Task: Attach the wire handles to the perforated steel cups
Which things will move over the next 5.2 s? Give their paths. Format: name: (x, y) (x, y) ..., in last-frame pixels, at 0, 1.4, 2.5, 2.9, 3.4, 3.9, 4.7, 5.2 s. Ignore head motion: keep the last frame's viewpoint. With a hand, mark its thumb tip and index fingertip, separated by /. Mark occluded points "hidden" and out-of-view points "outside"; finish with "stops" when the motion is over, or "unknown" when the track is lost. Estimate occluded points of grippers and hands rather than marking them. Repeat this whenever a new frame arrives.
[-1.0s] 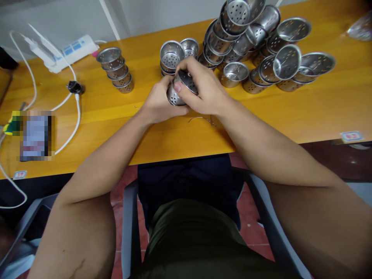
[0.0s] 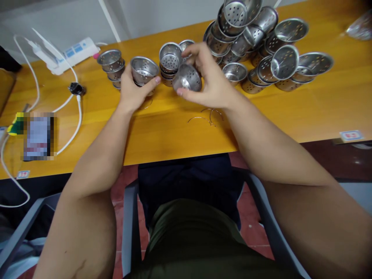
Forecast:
perforated steel cup: (144, 70) (154, 70) (165, 76) (161, 78) (167, 77) (164, 78) (169, 78) (163, 79)
perforated steel cup: (143, 82) (150, 84) (155, 93) (155, 93) (156, 93) (155, 92) (155, 91) (157, 96)
perforated steel cup: (187, 80) (177, 104) stops
curved wire handle: hidden hidden (192, 81) (176, 90) (184, 71) (182, 74) (188, 71) (183, 82)
left hand: (156, 81)/(144, 68) (179, 81)/(157, 52) (158, 91)/(154, 66) (169, 98)/(159, 67) (162, 104)/(158, 63) (174, 101)/(162, 69) (169, 102)/(161, 71) (169, 99)/(164, 72)
right hand: (174, 97)/(169, 69) (192, 120)/(196, 116) (179, 80)/(190, 65) (162, 92)/(179, 74) (175, 63)/(180, 69) (171, 71)/(180, 70) (179, 64)/(186, 63) (174, 77)/(179, 79)

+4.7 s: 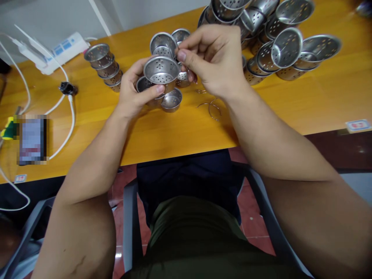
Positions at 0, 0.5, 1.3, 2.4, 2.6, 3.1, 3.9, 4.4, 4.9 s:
perforated steel cup: (161, 73) (155, 74) (160, 77) (164, 82) (166, 82) (162, 81) (157, 79) stops
perforated steel cup: (148, 88) (150, 93) (148, 90) (156, 99) (157, 99) (155, 98) stops
curved wire handle: (179, 64) (174, 76) (183, 87) (165, 84) (166, 84) (165, 83) (160, 79) stops
left hand: (162, 98)/(153, 66) (162, 95)/(156, 67) (163, 103)/(152, 65) (180, 101)/(167, 69) (185, 109)/(167, 70) (174, 98)/(165, 80) (173, 99)/(161, 75) (172, 100)/(162, 73) (171, 104)/(162, 72)
right hand: (169, 57)/(177, 56) (164, 71)/(170, 74) (171, 71)/(168, 64) (177, 75)/(171, 73) (177, 72)/(172, 71) (171, 67)/(171, 75) (155, 85)/(172, 83) (157, 84)/(173, 83) (156, 88)/(169, 85)

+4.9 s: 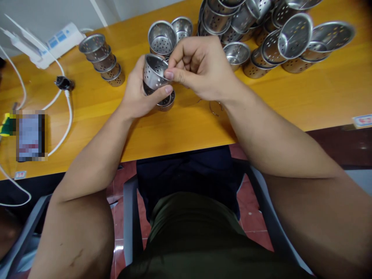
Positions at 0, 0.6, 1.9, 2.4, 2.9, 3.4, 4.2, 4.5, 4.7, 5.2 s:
perforated steel cup: (157, 73) (156, 71) (151, 58) (149, 56) (151, 57) (154, 59) (153, 59) (156, 67) stops
perforated steel cup: (153, 91) (152, 92) (146, 88) (145, 89) (146, 89) (148, 90) (148, 90) (153, 91) stops
curved wire handle: (158, 72) (158, 73) (152, 63) (150, 62) (151, 61) (152, 62) (153, 62) (157, 72) stops
left hand: (170, 99)/(160, 65) (171, 93)/(163, 60) (169, 91)/(147, 26) (170, 74)/(156, 24) (168, 75)/(156, 22) (165, 73)/(156, 28) (179, 73)/(158, 21) (175, 86)/(160, 46) (177, 86)/(162, 54) (173, 86)/(158, 52)
right hand: (154, 81)/(168, 78) (157, 84)/(167, 80) (161, 71)/(169, 85) (153, 69)/(172, 83) (159, 72)/(166, 82) (158, 72)/(167, 83) (160, 69)/(164, 83) (154, 76)/(171, 84) (156, 75)/(173, 86) (157, 75)/(173, 84)

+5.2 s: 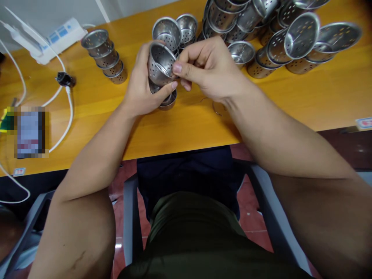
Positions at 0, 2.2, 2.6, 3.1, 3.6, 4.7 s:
perforated steel cup: (162, 64) (186, 33) (188, 50) (184, 51) stops
perforated steel cup: (157, 88) (135, 65) (133, 65) (139, 57) (139, 57) (154, 63)
curved wire handle: (163, 69) (186, 42) hidden hidden hidden hidden
curved wire handle: hidden hidden hidden hidden (214, 100) (182, 20)
left hand: (176, 84)/(162, 49) (141, 52)/(132, 44) (221, 66)/(160, 45) (150, 74)/(122, 42) (145, 94)/(121, 38) (164, 96)/(146, 46)
right hand: (162, 71)/(177, 82) (193, 52)/(188, 47) (193, 65)/(191, 61) (182, 72)/(177, 71) (222, 102)/(225, 104) (178, 34)/(180, 32)

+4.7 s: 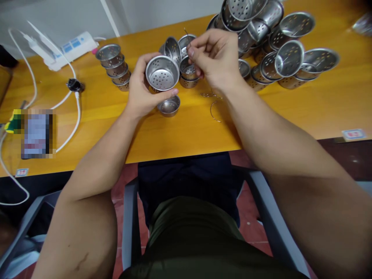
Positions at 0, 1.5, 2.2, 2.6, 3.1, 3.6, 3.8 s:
perforated steel cup: (162, 75) (173, 80) (165, 77) (166, 78) (166, 77) (163, 73) (161, 74)
curved wire handle: (188, 40) (175, 73) (169, 79) (169, 80) (169, 80) (166, 74) (164, 75)
left hand: (170, 104)/(155, 60) (183, 103)/(173, 66) (180, 109)/(179, 68) (216, 120)/(226, 69) (174, 91)/(173, 62) (180, 90)/(175, 46) (176, 89)/(170, 38)
right hand: (184, 51)/(186, 50) (171, 74)/(166, 72) (165, 81)/(177, 78) (167, 83)/(180, 81) (165, 86)/(180, 80) (171, 74)/(169, 70) (173, 86)/(166, 82)

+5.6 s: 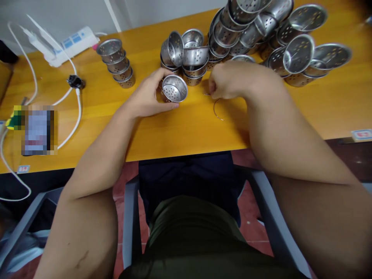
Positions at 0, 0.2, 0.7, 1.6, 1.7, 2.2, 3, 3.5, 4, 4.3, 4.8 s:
perforated steel cup: (174, 90) (176, 87) (173, 79) (172, 76) (174, 76) (180, 79) (172, 81) (171, 81) (171, 81) (172, 81) (158, 68)
curved wire handle: (209, 93) (206, 94) (196, 78) (192, 47) (187, 60) (183, 74) (179, 79) (173, 84) (173, 85) (174, 86) (159, 72)
left hand: (177, 106)/(178, 80) (181, 106)/(181, 74) (184, 99)/(179, 63) (166, 100)/(169, 64) (164, 102)/(170, 66) (171, 108)/(174, 70) (180, 89)/(178, 83) (183, 93)/(176, 73) (183, 93)/(174, 72) (187, 92)/(174, 76) (203, 95)/(192, 58)
right hand: (216, 95)/(214, 96) (209, 100)/(209, 97) (199, 88)/(203, 79) (186, 55)/(187, 54) (182, 64)/(183, 62) (186, 73)/(181, 75) (173, 73)/(174, 75) (171, 91)/(183, 84) (169, 92)/(182, 83) (174, 94)/(184, 86) (173, 75)/(178, 58)

